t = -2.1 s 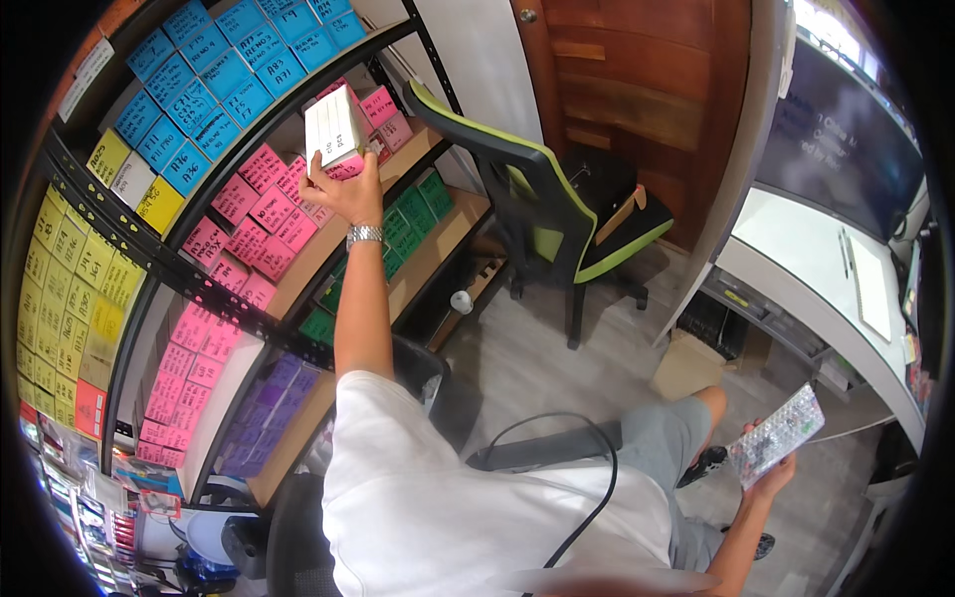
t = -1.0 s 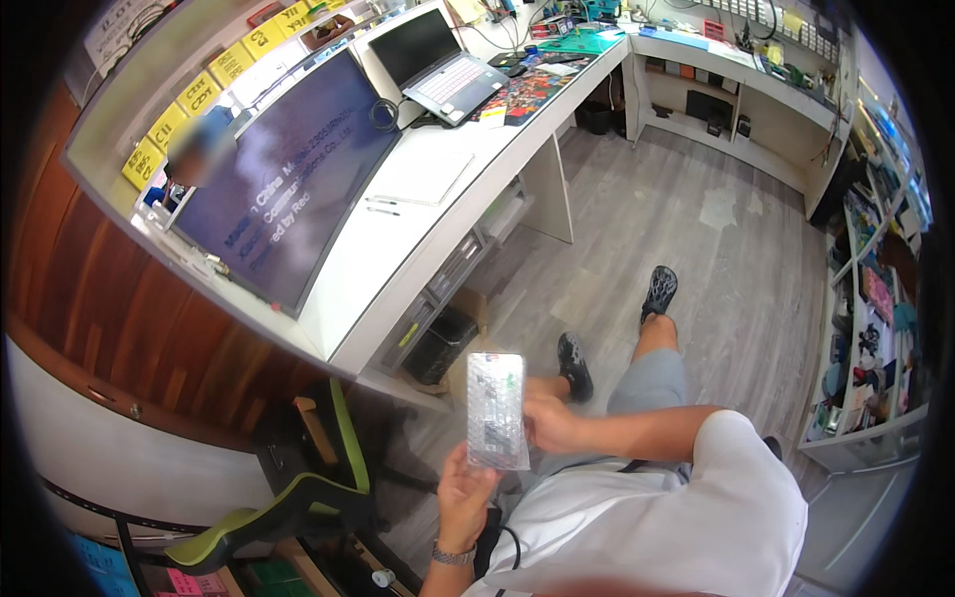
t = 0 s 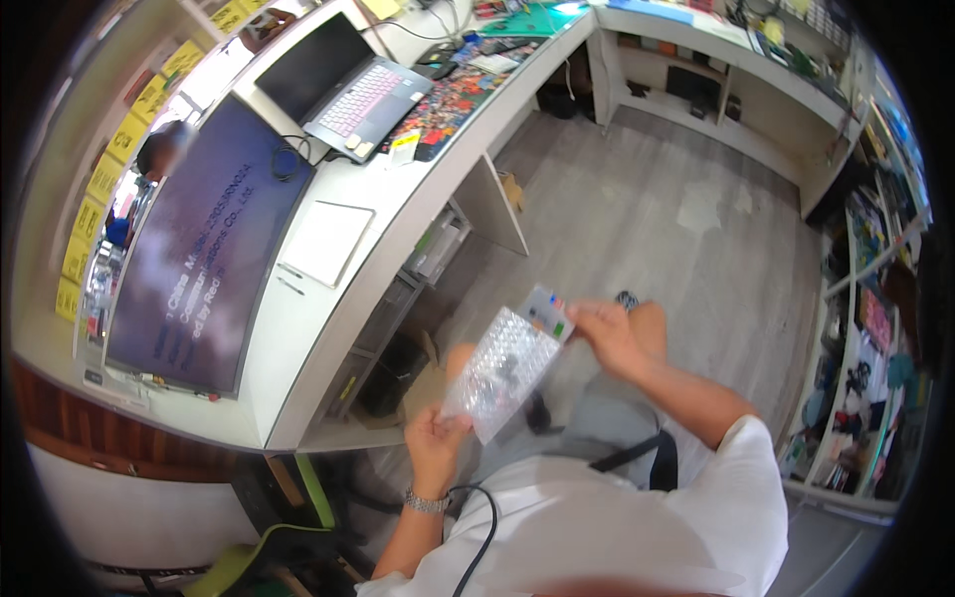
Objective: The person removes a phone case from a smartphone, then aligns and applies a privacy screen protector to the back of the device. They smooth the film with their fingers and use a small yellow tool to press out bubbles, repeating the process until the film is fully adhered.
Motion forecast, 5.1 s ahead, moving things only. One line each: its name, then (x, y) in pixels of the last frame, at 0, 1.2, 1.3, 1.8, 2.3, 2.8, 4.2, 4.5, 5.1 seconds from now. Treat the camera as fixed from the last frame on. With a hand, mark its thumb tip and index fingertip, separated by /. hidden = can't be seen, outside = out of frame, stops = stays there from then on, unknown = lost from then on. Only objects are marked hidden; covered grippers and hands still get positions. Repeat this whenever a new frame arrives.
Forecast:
bubble wrap sleeve: (500, 373) (561, 244) (570, 224) (574, 152) (443, 110) (456, 95) stops
replacement phone display panel: (525, 343) (612, 219) (613, 209) (643, 157) (623, 125) (551, 78) (496, 42) stops
left hand: (468, 417)/(456, 399) (552, 258)/(545, 252) (562, 240)/(554, 235) (565, 168)/(556, 163) (448, 123)/(425, 129) (532, 78)/(545, 82) (486, 44)/(490, 41) stops
right hand: (571, 306)/(552, 316) (644, 192)/(629, 203) (645, 180)/(631, 190) (671, 128)/(662, 135) (643, 100)/(635, 105) (553, 55)/(554, 67) (533, 31)/(520, 36) (533, 32)/(520, 37) (536, 45)/(520, 35)

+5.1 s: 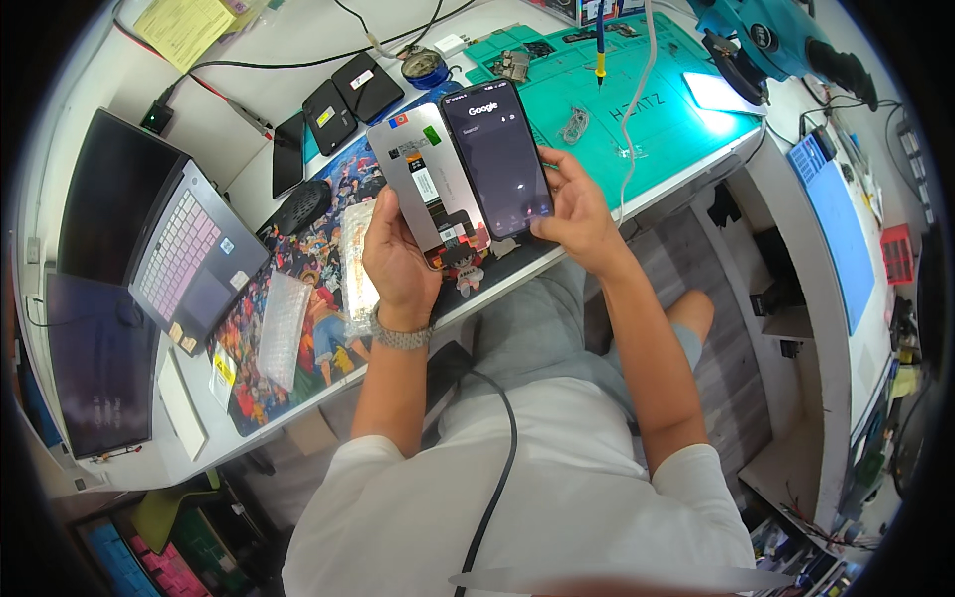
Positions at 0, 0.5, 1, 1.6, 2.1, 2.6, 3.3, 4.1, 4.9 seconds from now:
replacement phone display panel: (424, 178) (426, 176) (423, 179) (377, 187) (813, 301) (858, 378) (868, 375) stops
black smartphone with lit screen: (497, 160) (498, 159) (497, 158) (480, 137) (486, 171) stops
left hand: (382, 196)/(413, 168) (382, 198)/(417, 167) (381, 198)/(407, 169) (351, 189)/(348, 174) (571, 290)/(572, 223) (572, 313)/(563, 281) (455, 273)/(443, 252) (542, 312)/(538, 338) (630, 250)/(607, 242)
right hand: (532, 224)/(529, 145) (532, 226)/(528, 147) (529, 222)/(528, 147) (473, 183)/(502, 146) (723, 293)/(732, 279) (853, 377)/(850, 381) (863, 366)/(864, 383) (692, 337)/(719, 325) (705, 372)/(732, 365)

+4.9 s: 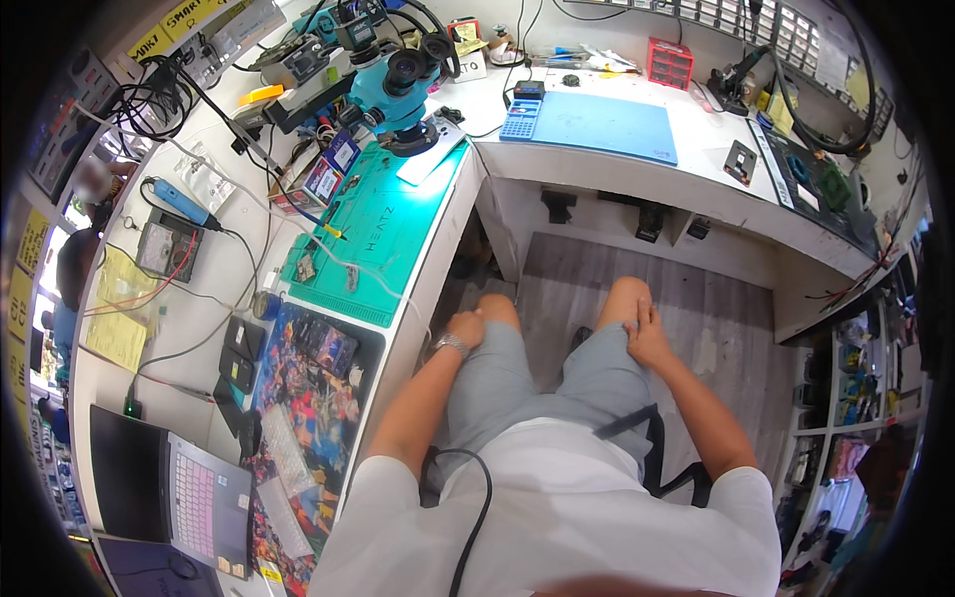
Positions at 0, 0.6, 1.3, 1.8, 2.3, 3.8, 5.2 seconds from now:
silver smartphone: (428, 158) (428, 158) (422, 162) (476, 137) (593, 65) (638, 39) (623, 64)
black film sheet printed GLASS: hidden hidden hidden hidden hidden (623, 146) (749, 134)
blue heating mat: (591, 125) (591, 125) (591, 125) (591, 125) (591, 125) (613, 105) (607, 122)
left hand: (487, 309)/(474, 318) (434, 175)/(417, 186) (384, 196)/(380, 204) (434, 175)/(422, 178) (552, 120)/(549, 133) (556, 80)/(604, 107) (572, 115)/(605, 139)
right hand: (625, 324)/(643, 296) (664, 351)/(684, 325) (673, 318)/(685, 295) (666, 257)/(665, 247) (662, 183)/(675, 165) (614, 177)/(619, 159) (719, 146)/(719, 143)

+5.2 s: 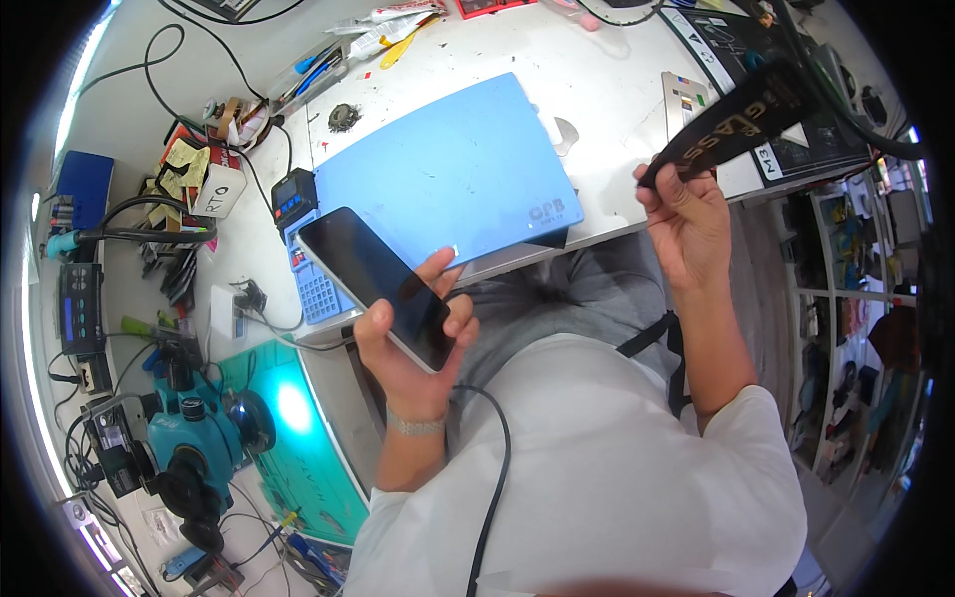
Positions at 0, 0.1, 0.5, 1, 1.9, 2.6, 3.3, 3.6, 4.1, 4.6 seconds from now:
silver smartphone: (378, 287) (388, 290) (313, 152) (335, 78) (345, 78) (345, 83) (341, 86) (351, 81) (420, 88) (424, 89)
black film sheet printed GLASS: (727, 125) (698, 110) (606, 37) (491, 12) (466, 71) (464, 91) (443, 91) (471, 72) (541, 10) (512, 45)
left hand: (371, 310)/(447, 255) (393, 310)/(451, 283) (330, 182)/(339, 160) (376, 82)/(348, 73) (393, 83)/(358, 74) (396, 89)/(359, 79) (388, 89)/(356, 79) (392, 90)/(360, 79) (441, 97)/(423, 75) (443, 104)/(430, 87)
right hand: (670, 173)/(662, 150) (655, 167)/(644, 153) (509, 105)/(515, 93) (431, 58)/(437, 55) (439, 76)/(432, 56) (439, 79)/(429, 58) (436, 85)/(425, 58) (434, 75)/(429, 59) (460, 27)/(461, 25) (464, 40)/(454, 17)

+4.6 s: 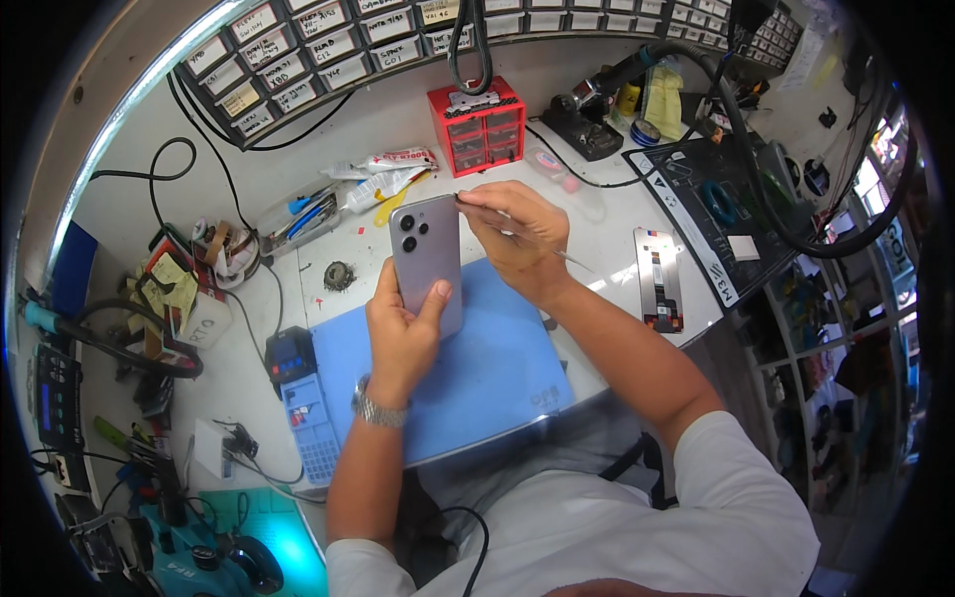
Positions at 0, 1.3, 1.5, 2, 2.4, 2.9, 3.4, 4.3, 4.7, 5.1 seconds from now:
silver smartphone: (427, 264) (406, 259) (403, 291) (400, 277) (402, 277) (404, 278) (409, 281) (408, 284) (425, 277) (431, 275)
black film sheet printed GLASS: (515, 228) (471, 299) (466, 250) (453, 223) (447, 200) (450, 195) (451, 198) (470, 176) (528, 163) (535, 176)
left hand: (446, 282)/(431, 261) (425, 301)/(406, 266) (418, 293)/(392, 256) (419, 292)/(389, 255) (418, 292)/(387, 256) (419, 295)/(390, 262) (426, 299)/(400, 265) (430, 295)/(402, 263) (447, 298)/(423, 263) (448, 301)/(428, 272)
right hand: (469, 218)/(464, 197) (464, 244)/(453, 215) (453, 236)/(450, 211) (443, 227)/(451, 216) (444, 223)/(452, 213) (442, 224)/(456, 218) (449, 229)/(471, 226) (440, 222)/(442, 221) (464, 216)/(468, 216) (466, 218)/(469, 209)

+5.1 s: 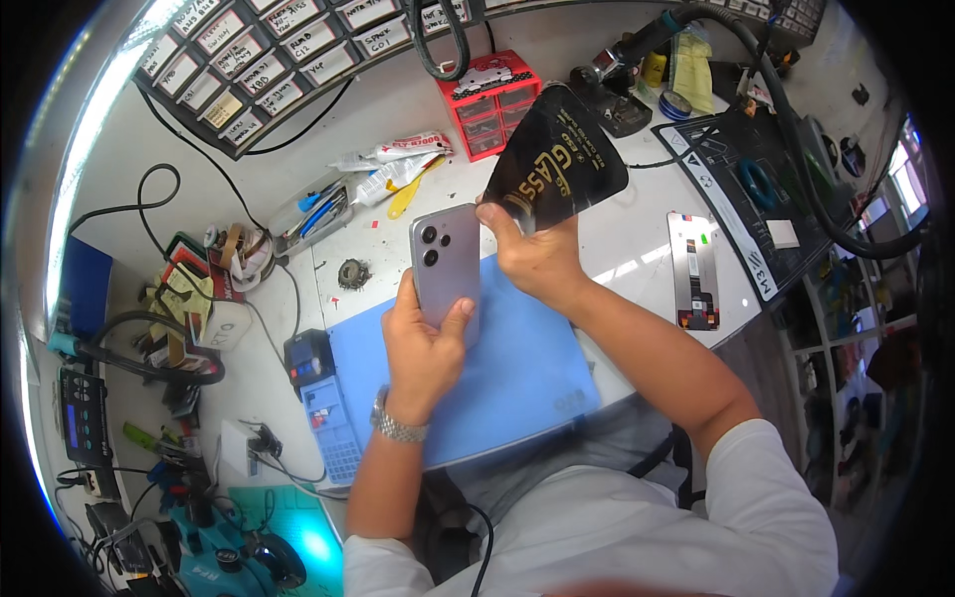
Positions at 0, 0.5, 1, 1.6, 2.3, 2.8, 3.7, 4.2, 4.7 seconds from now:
silver smartphone: (446, 272) (421, 279) (367, 270) (415, 272) (439, 270) (441, 270) (395, 265) (379, 263) (381, 260)
black film sheet printed GLASS: (555, 160) (446, 165) (400, 231) (515, 221) (501, 205) (502, 214) (533, 195) (571, 199) (571, 199)
left hand: (466, 299)/(443, 269) (446, 294)/(413, 261) (381, 285)/(352, 245) (435, 291)/(415, 252) (458, 287)/(444, 259) (461, 288)/(446, 258) (419, 265)/(394, 242) (393, 258)/(373, 235) (390, 257)/(373, 229)
right hand: (481, 209)/(483, 199) (456, 216)/(470, 208) (432, 295)/(441, 283) (479, 191)/(469, 178) (482, 205)/(477, 194) (485, 210)/(478, 199) (547, 205)/(538, 176) (578, 303)/(569, 265) (576, 295)/(574, 275)

